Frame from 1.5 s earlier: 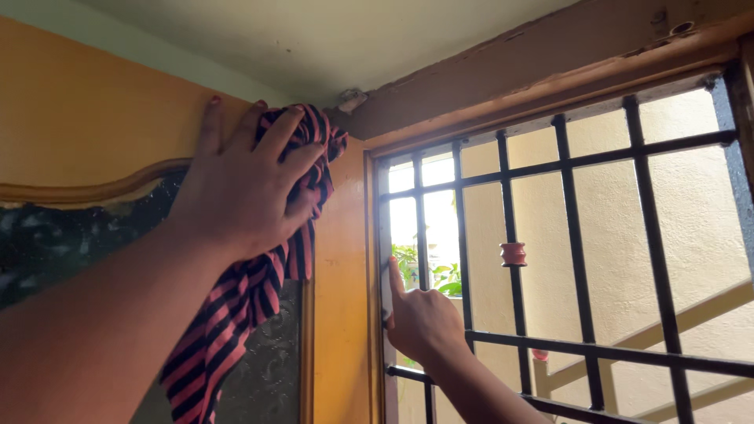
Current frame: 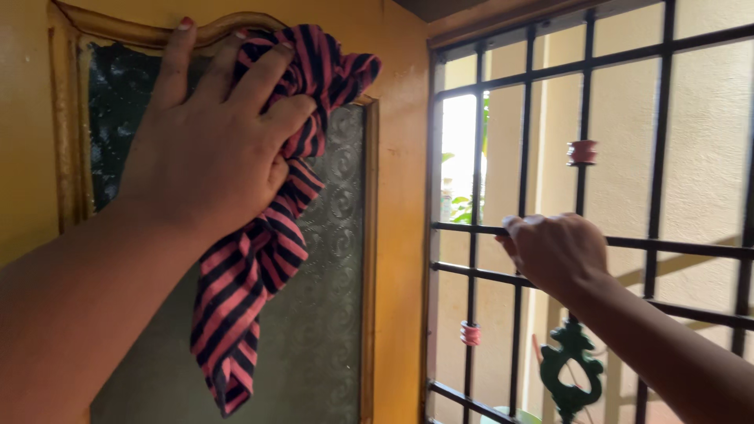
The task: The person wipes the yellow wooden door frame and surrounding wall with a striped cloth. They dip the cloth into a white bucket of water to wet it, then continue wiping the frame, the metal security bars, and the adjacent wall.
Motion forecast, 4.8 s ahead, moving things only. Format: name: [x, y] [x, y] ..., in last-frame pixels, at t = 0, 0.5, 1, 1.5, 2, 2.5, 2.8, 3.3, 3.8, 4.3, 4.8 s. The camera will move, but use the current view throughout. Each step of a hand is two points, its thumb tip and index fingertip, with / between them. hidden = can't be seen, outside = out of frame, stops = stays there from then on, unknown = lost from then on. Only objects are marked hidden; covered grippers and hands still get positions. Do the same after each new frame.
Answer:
pink and black striped cloth: [280, 212] [275, 210] [259, 203] [261, 204] [259, 205] [262, 196] [266, 199] [260, 211] [269, 225] [283, 231] [297, 226]
left hand: [279, 154]/[299, 97] [278, 148]/[295, 91] [256, 145]/[274, 87] [260, 152]/[279, 93] [261, 154]/[275, 95] [252, 152]/[264, 94] [252, 153]/[267, 99] [257, 175]/[277, 112] [276, 184]/[309, 102] [285, 193]/[323, 106] [295, 187]/[334, 97]
right hand: [503, 233]/[534, 235] [510, 234]/[531, 234] [484, 236]/[509, 235] [492, 247]/[522, 243] [493, 238]/[522, 239] [479, 233]/[510, 234] [477, 232]/[511, 234] [466, 217]/[501, 236] [456, 234]/[477, 249] [457, 235]/[460, 246] [465, 232]/[463, 247]

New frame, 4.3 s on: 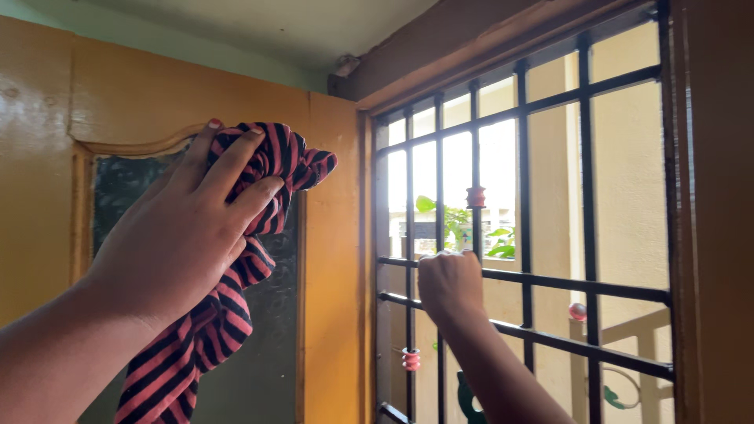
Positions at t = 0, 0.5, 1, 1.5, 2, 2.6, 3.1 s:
pink and black striped cloth: [242, 265] [249, 262] [171, 275] [140, 270] [107, 266] [123, 196] [121, 206]
left hand: [248, 238]/[272, 176] [252, 233]/[276, 171] [181, 230]/[197, 164] [137, 241]/[147, 164] [133, 222]/[46, 65] outside outside/[3, 172]
right hand: [428, 272]/[431, 283] [436, 270]/[436, 284] [434, 270]/[434, 280] [369, 258]/[380, 238] [81, 160]/[157, 138] [49, 59]/outside [31, 97]/[5, 41]

